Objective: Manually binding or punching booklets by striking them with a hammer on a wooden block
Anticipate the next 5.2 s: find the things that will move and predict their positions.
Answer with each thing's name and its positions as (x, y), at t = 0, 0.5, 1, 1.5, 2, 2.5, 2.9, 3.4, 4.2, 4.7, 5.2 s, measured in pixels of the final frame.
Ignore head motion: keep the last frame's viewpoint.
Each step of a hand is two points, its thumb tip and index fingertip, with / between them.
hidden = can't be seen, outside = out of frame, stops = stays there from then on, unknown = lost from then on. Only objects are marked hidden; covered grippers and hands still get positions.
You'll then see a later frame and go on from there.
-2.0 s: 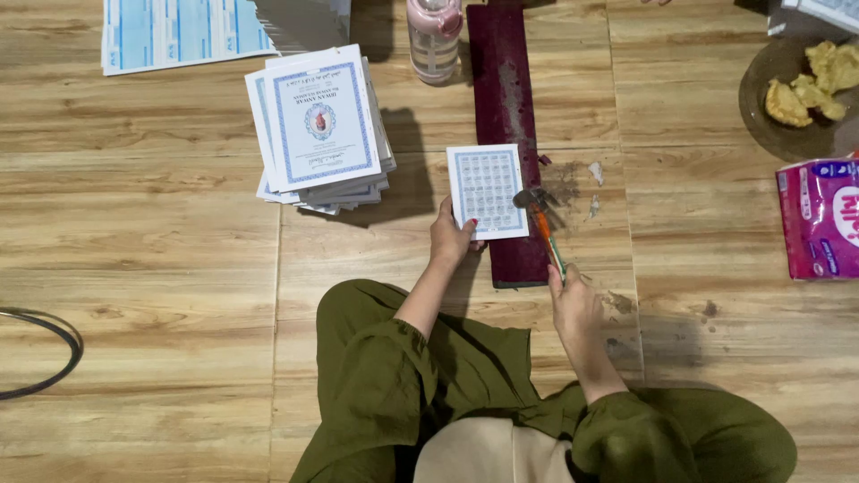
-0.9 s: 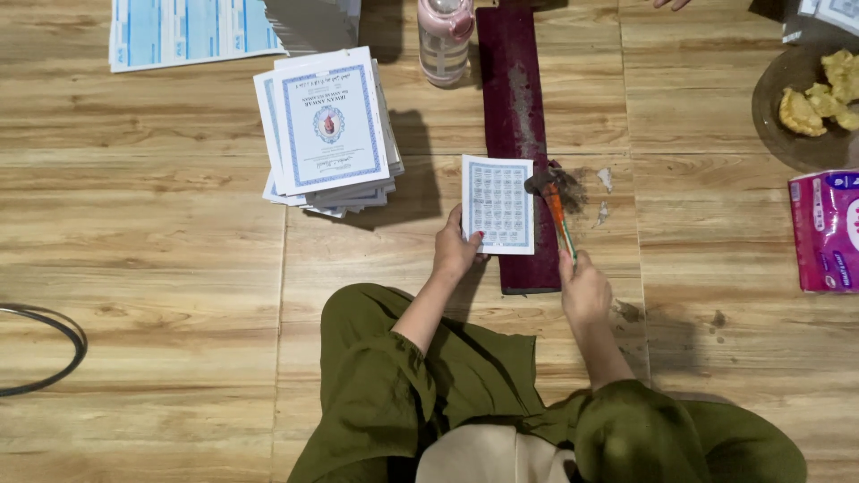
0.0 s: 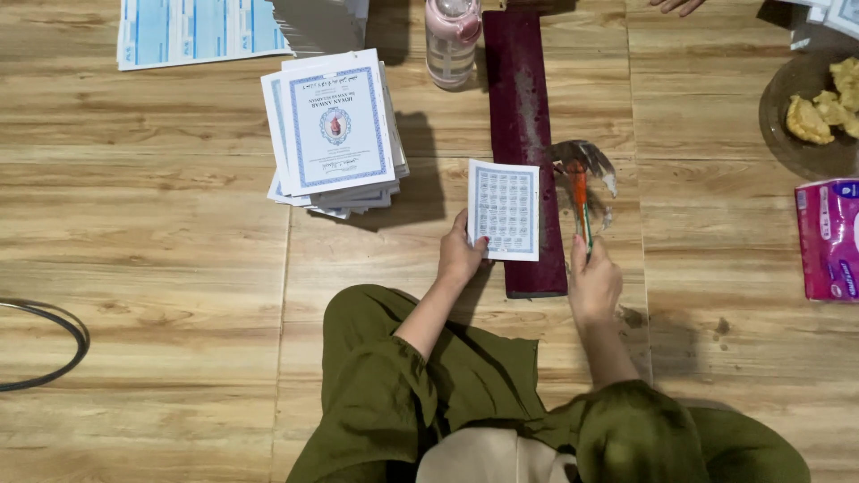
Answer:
claw hammer with orange and black handle: (584, 220) (567, 223) (588, 253) (573, 285) (579, 256) (587, 252) (568, 255) (578, 236) (592, 236) (575, 235) (591, 220)
right hand: (572, 244)/(576, 258) (567, 239)/(576, 255) (580, 281)/(583, 296) (573, 308)/(579, 320) (577, 279)/(585, 297) (575, 277)/(576, 290) (564, 275)/(573, 292) (577, 256)/(582, 273) (582, 261)/(584, 275) (569, 258)/(575, 272) (578, 240)/(580, 257)

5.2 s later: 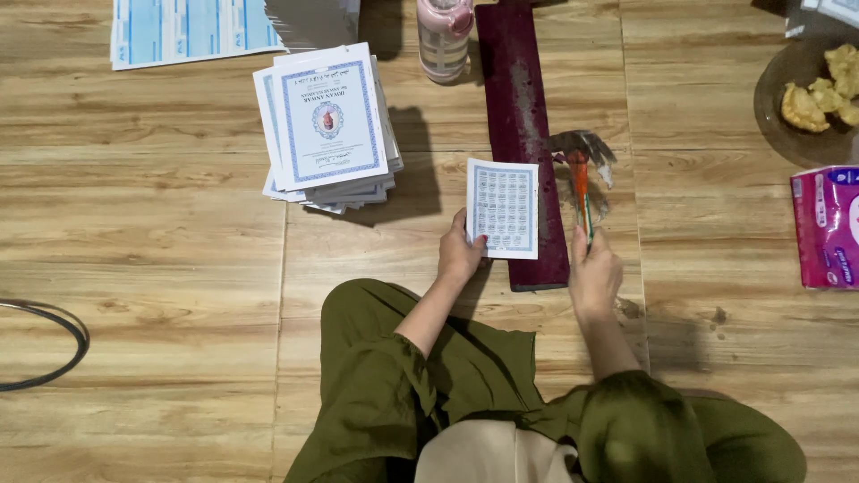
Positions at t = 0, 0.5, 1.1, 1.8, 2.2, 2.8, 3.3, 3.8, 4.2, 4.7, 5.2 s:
claw hammer with orange and black handle: (585, 211) (566, 259) (567, 275) (609, 274) (581, 280) (602, 278) (599, 267) (597, 264) (562, 180) (520, 164) (520, 164)
white booklet with blue border: (502, 209) (495, 188) (493, 180) (483, 144) (322, 103) (134, 126) stops
untidy stack of booklets: (330, 140) (330, 140) (330, 140) (330, 140) (330, 140) (333, 152) (230, 160) (169, 153) stops
tall stack of booklets: (313, 20) (313, 20) (313, 20) (313, 20) (313, 20) (313, 20) (313, 20) (313, 20) outside outside (347, 18)
left hand: (488, 238)/(471, 208) (483, 218)/(464, 192) (485, 211)/(466, 183) (449, 188)/(430, 150) (304, 157)/(236, 119) (394, 160)/(404, 125) (314, 147)/(307, 122) (302, 74)/(263, 56) (243, 23)/(270, 25) (250, 24)/(272, 25) (293, 75)/(298, 67)
right hand: (573, 231)/(575, 248) (565, 279)/(576, 297) (564, 295)/(573, 307) (608, 298)/(595, 314) (583, 303)/(578, 321) (603, 300)/(585, 319) (602, 289)/(581, 320) (597, 286)/(591, 302) (566, 205)/(584, 198) (385, 42)/(373, 46) (408, 108)/(404, 117)

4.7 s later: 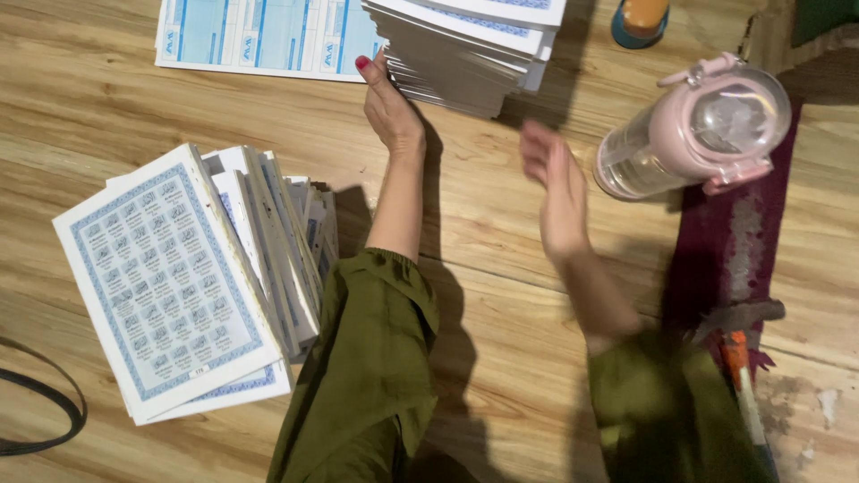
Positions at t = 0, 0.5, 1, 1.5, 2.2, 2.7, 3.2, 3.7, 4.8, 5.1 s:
claw hammer with orange and black handle: (746, 400) (746, 400) (746, 400) (674, 408) outside outside outside outside outside outside
tall stack of booklets: (463, 40) (488, 45) (446, 303) (477, 353) stops
white booklet with blue border: hidden (452, 353) (452, 353) (452, 353) (525, 377) (674, 427) (663, 363) (649, 368) (660, 357) (658, 353)
left hand: (359, 66)/(384, 50) (400, 141)/(406, 115) (346, 376)/(362, 337) outside/(456, 439) outside (806, 461)/(798, 450) (638, 392)/(587, 360) (633, 406)/(608, 375) (652, 404)/(629, 379) (654, 403)/(627, 370)
right hand: (561, 147)/(531, 129) (525, 162)/(514, 166) (464, 352)/(469, 334) (626, 426)/(668, 394) outside outside outside outside outside outside

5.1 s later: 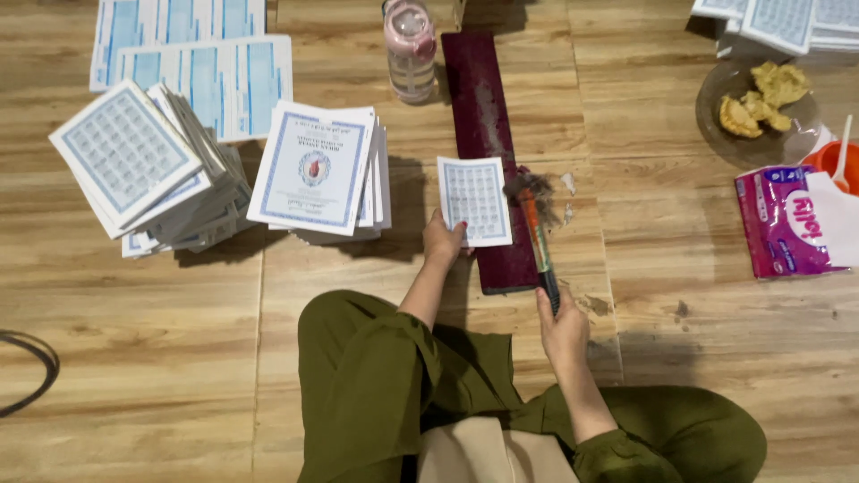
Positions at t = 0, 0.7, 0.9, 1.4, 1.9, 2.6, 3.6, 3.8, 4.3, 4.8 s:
claw hammer with orange and black handle: (540, 247) (531, 260) (540, 270) (545, 245) (530, 243) (530, 234) (643, 237) (619, 255) (550, 254) (532, 267)
white booklet with blue border: (474, 201) (469, 190) (475, 186) (471, 191) (474, 199) (475, 209) (506, 175) (467, 216) (474, 181) (476, 187)
left hand: (473, 225)/(457, 215) (467, 212)/(450, 201) (470, 208)/(454, 198) (464, 213)/(447, 201) (468, 222)/(453, 207) (464, 231)/(454, 223) (463, 196)/(465, 177) (439, 193)/(432, 208) (474, 217)/(452, 193) (459, 217)/(449, 201)
right hand: (538, 290)/(548, 298) (532, 308)/(540, 312) (534, 314)/(542, 321) (541, 288)/(548, 292) (527, 287)/(540, 297) (530, 273)/(543, 283) (625, 274)/(606, 283) (605, 287)/(588, 298) (542, 302)/(547, 308) (535, 308)/(544, 314)

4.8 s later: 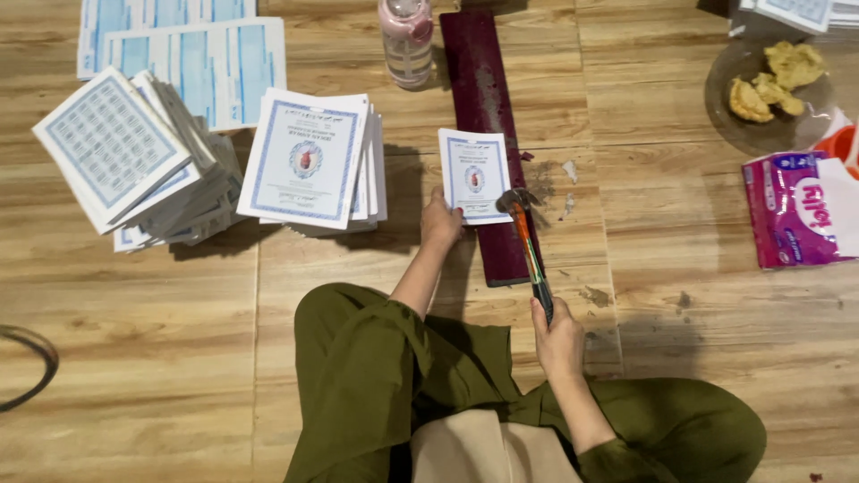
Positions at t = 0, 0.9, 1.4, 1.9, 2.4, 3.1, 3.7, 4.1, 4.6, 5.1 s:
claw hammer with orange and black handle: (532, 260) (552, 238) (536, 232) (544, 222) (534, 230) (532, 217) (559, 270) (547, 270) (517, 217) (533, 223)
white booklet with blue border: (475, 177) (473, 176) (474, 182) (475, 187) (477, 192) (476, 195) (463, 222) (471, 208) stops
left hand: (458, 209)/(448, 192) (457, 210)/(441, 190) (455, 213)/(444, 195) (459, 219)/(444, 200) (459, 225)/(446, 207) (458, 227)/(445, 208) (455, 258)/(440, 244) (457, 241)/(445, 224) stops
right hand: (534, 302)/(544, 308) (547, 280)/(553, 281) (538, 272)/(551, 285) (543, 261)/(550, 275) (537, 271)/(550, 279) (535, 255)/(547, 265) (553, 307)/(556, 324) (538, 313)/(539, 321) (519, 258)/(530, 267) (528, 265)/(538, 276)

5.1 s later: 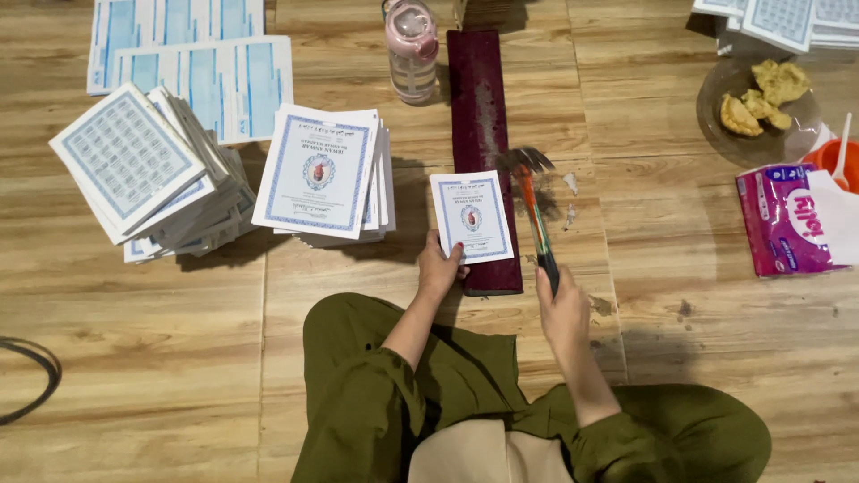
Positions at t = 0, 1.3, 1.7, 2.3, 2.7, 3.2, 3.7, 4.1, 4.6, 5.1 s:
claw hammer with orange and black handle: (538, 228) (535, 242) (528, 225) (520, 221) (520, 245) (542, 251) (523, 243) (518, 222) (535, 251) (523, 268)
white booklet with blue border: (471, 217) (463, 201) (464, 203) (465, 203) (466, 195) (467, 192) (465, 199) (463, 205) (459, 193) (462, 184)
left hand: (461, 243)/(450, 233) (450, 229)/(437, 214) (452, 231)/(439, 215) (452, 230)/(441, 218) (451, 224)/(441, 210) (452, 220)/(440, 207) (450, 227)/(438, 212) (451, 233)/(441, 220) (447, 221)/(436, 207) (447, 211)/(437, 198)
right hand: (535, 270)/(543, 280) (533, 286)/(540, 297) (532, 263)/(544, 273) (521, 259)/(532, 267) (522, 285)/(535, 298) (542, 294)/(548, 305) (523, 285)/(535, 296) (517, 265)/(530, 276) (534, 296)/(537, 307) (522, 308)/(530, 316)

